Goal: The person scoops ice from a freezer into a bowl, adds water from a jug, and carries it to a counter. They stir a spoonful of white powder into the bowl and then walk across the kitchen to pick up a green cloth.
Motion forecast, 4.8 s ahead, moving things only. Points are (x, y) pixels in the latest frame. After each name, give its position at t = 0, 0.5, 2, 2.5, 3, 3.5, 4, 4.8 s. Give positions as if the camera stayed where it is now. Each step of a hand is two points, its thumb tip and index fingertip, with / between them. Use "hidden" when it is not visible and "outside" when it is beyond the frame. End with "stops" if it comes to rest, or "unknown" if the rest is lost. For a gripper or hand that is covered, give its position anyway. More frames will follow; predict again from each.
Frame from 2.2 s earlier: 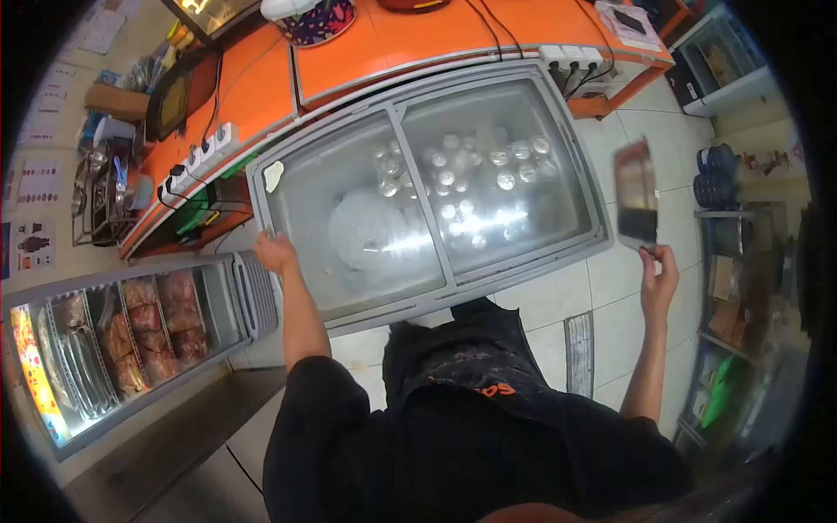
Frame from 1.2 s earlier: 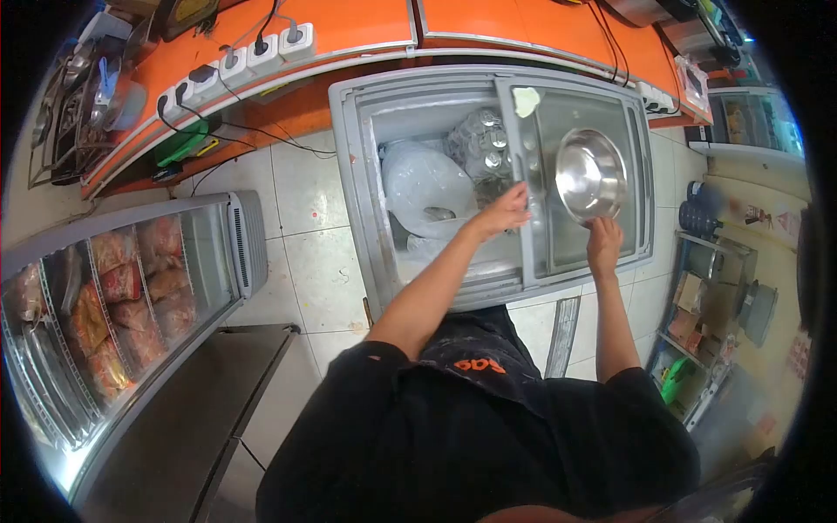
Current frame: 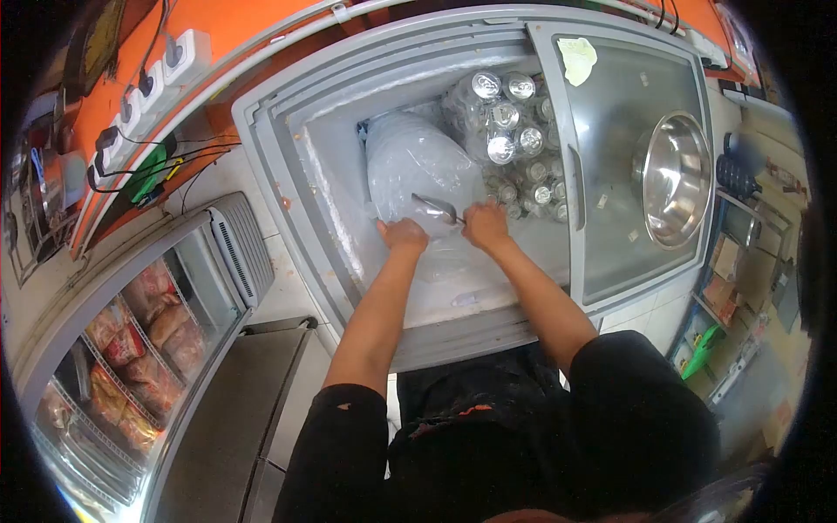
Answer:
metal ice scoop: (438, 209) (464, 233) (356, 153) (369, 159) (370, 174) (382, 177) (374, 179) (387, 162)
left hand: (425, 233)/(405, 229) (396, 219)/(412, 196) (450, 301)/(452, 299) (448, 301)/(447, 299) (451, 293)/(446, 289) stops
right hand: (466, 228)/(470, 225) (485, 238)/(487, 234) (360, 120)/(367, 141) (363, 130)/(373, 148) (368, 133)/(375, 152) (377, 153)/(384, 170) (369, 141)/(380, 160) (371, 149)/(385, 160)

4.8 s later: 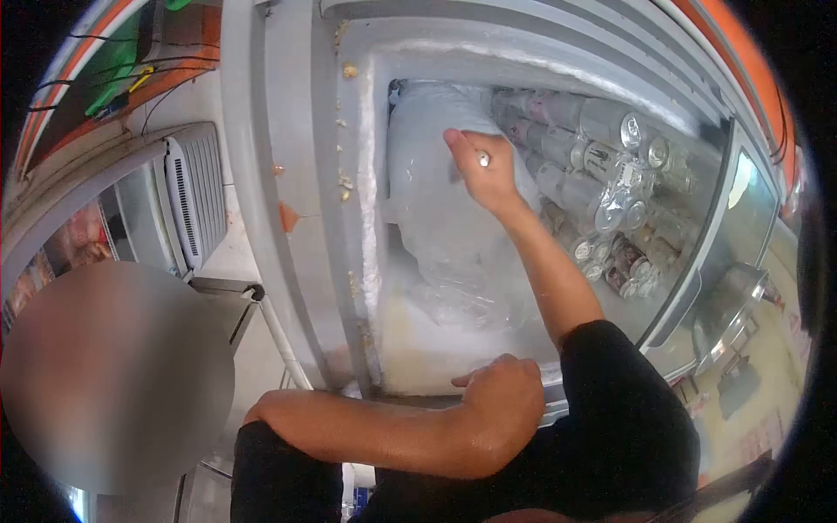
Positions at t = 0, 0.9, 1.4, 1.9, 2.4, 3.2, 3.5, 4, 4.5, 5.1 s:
metal ice scoop: (459, 167) (513, 234) (527, 266) (527, 229) (510, 235) (481, 250) (482, 259) (527, 297) (729, 419) (759, 400)
left hand: (516, 402)/(507, 388) (490, 344)/(484, 340) (489, 251)/(476, 251) (467, 231)/(464, 210) (453, 249)/(454, 206) (459, 260)/(467, 233) (461, 269)/(467, 241) (506, 312)/(532, 268) (716, 434)/(757, 405) (736, 398)/(754, 387)
right hand: (447, 138)/(458, 162) (512, 189)/(508, 200) (536, 272)/(532, 270) (536, 238)/(533, 237) (526, 248)/(524, 244) (497, 258)/(503, 257) (492, 271)/(496, 275) (548, 315)/(537, 303) (719, 444)/(722, 419) (743, 428)/(753, 413)

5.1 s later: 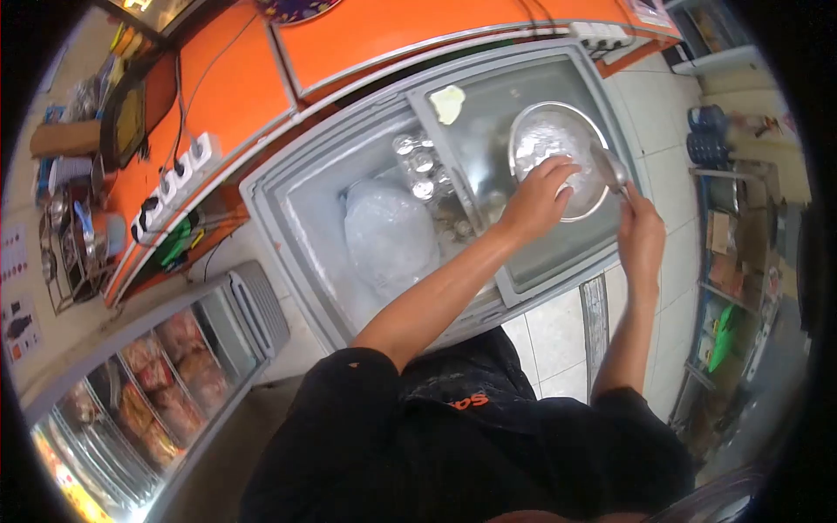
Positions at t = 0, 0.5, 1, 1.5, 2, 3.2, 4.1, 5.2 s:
metal ice scoop: (608, 169) (408, 249) (408, 227) (407, 234) (411, 245) (409, 255) (613, 178) (403, 233)
left hand: (565, 193)/(573, 169) (403, 261)/(406, 255) (392, 252)/(389, 238) (390, 261)/(386, 248) (404, 274)/(403, 262) (399, 273)/(398, 240) (566, 180)/(570, 149) (388, 259)/(385, 250)
right hand: (626, 203)/(627, 184) (421, 249)/(421, 247) (416, 229)/(415, 227) (418, 236)/(419, 236) (423, 243)/(425, 241) (424, 258)/(421, 255) (623, 216)/(625, 197) (419, 237)/(408, 228)

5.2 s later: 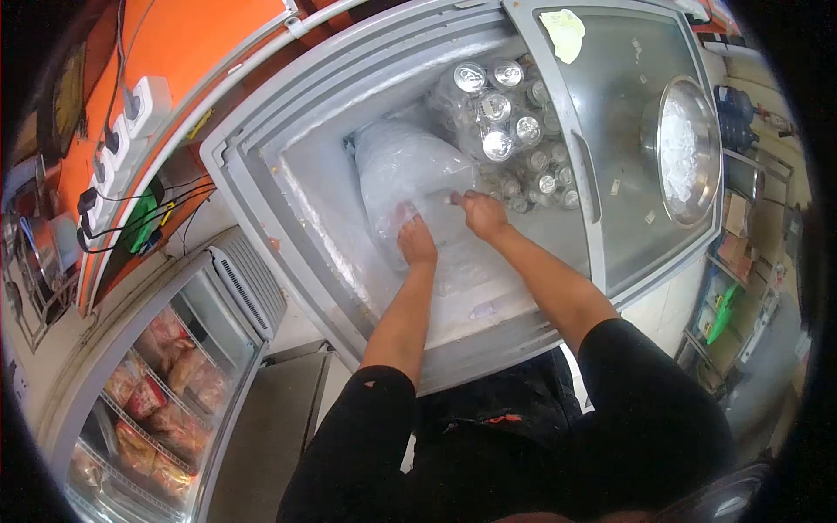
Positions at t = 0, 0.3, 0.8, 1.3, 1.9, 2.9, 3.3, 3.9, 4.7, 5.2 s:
stainless steel bowl: (685, 152) (685, 152) (685, 152) (685, 152) (685, 152) (685, 152) (685, 152) (685, 152) (685, 151) (675, 192)
sliding glass freezer lid: (630, 141) (630, 141) (630, 141) (630, 141) (630, 141) (630, 141) (630, 141) (630, 141) (630, 141) (661, 178)
metal ice scoop: (450, 200) (455, 208) (458, 210) (459, 211) (456, 225) (475, 246) (720, 242) (764, 283) (514, 297) hidden
left hand: (422, 230)/(416, 218) (435, 238)/(424, 217) (426, 233)/(422, 217) (428, 231)/(424, 217) (442, 246)/(427, 219) (481, 263)/(469, 237) (737, 273)/(737, 226) (774, 291)/(755, 279) (550, 254)/(521, 247) (587, 225)/(553, 175)
right hand: (472, 206)/(456, 192) (475, 213)/(469, 210) (473, 210)/(477, 207) (477, 208)/(474, 206) (472, 221)/(475, 214) (510, 258)/(497, 247) (726, 292)/(717, 265) (752, 329)/(761, 305) (704, 242)/(691, 241) (696, 274)/(694, 247)

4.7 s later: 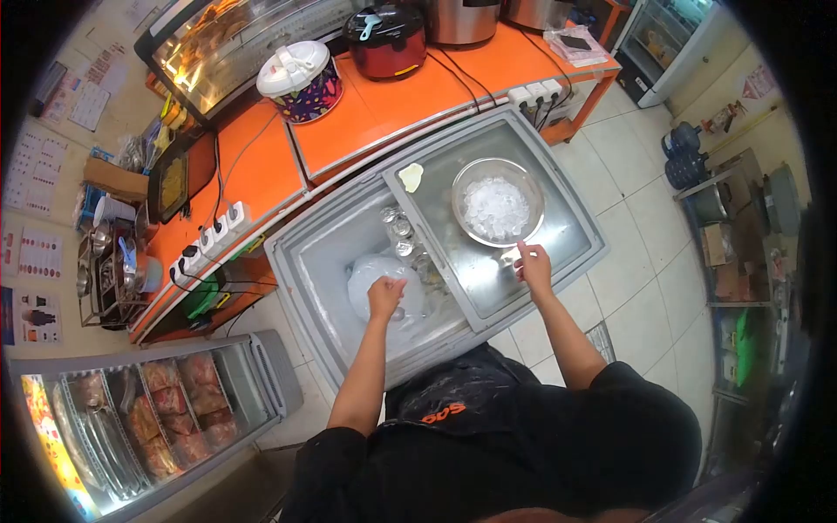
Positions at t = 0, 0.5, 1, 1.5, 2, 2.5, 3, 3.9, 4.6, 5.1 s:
stainless steel bowl: (497, 203) (508, 232) (573, 362) (665, 294) (713, 245) (721, 166) (687, 112) (657, 91) (649, 110) (648, 115)
sliding glass freezer lid: (494, 216) (480, 227) (397, 311) (531, 280) hidden hidden hidden hidden hidden hidden
left hand: (408, 282)/(399, 285) (423, 263)/(391, 240) (321, 328)/(285, 328) unknown
right hand: (513, 243)/(515, 251) (531, 270)/(531, 257) (577, 404)/(579, 392) unknown

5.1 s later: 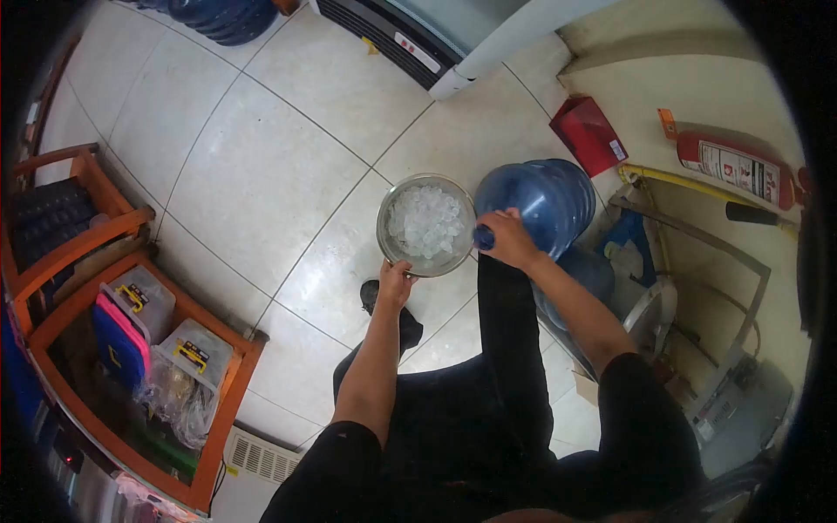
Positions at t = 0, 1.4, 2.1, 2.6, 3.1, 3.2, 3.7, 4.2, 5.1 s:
stainless steel bowl: (426, 225) (395, 220) (397, 224) (398, 223) (400, 225) (401, 226) (420, 230) (477, 247) (704, 519)
blue water jug: (534, 209) (525, 208) (525, 205) (527, 204) (526, 203) (527, 203) (534, 197) (605, 207) (739, 461)
left hand: (409, 263)/(403, 248) (374, 251)/(371, 237) (376, 256)/(373, 242) (377, 256)/(374, 243) (376, 258)/(375, 243) (377, 260)/(375, 244) (396, 268)/(392, 251) (447, 299)/(441, 279) outside
right hand: (480, 246)/(481, 226) (423, 238)/(427, 212) (428, 241)/(432, 215) (429, 239)/(432, 213) (431, 245)/(436, 216) (434, 245)/(437, 217) (480, 248)/(479, 219) (636, 226)/(647, 214) (712, 501)/(706, 476)

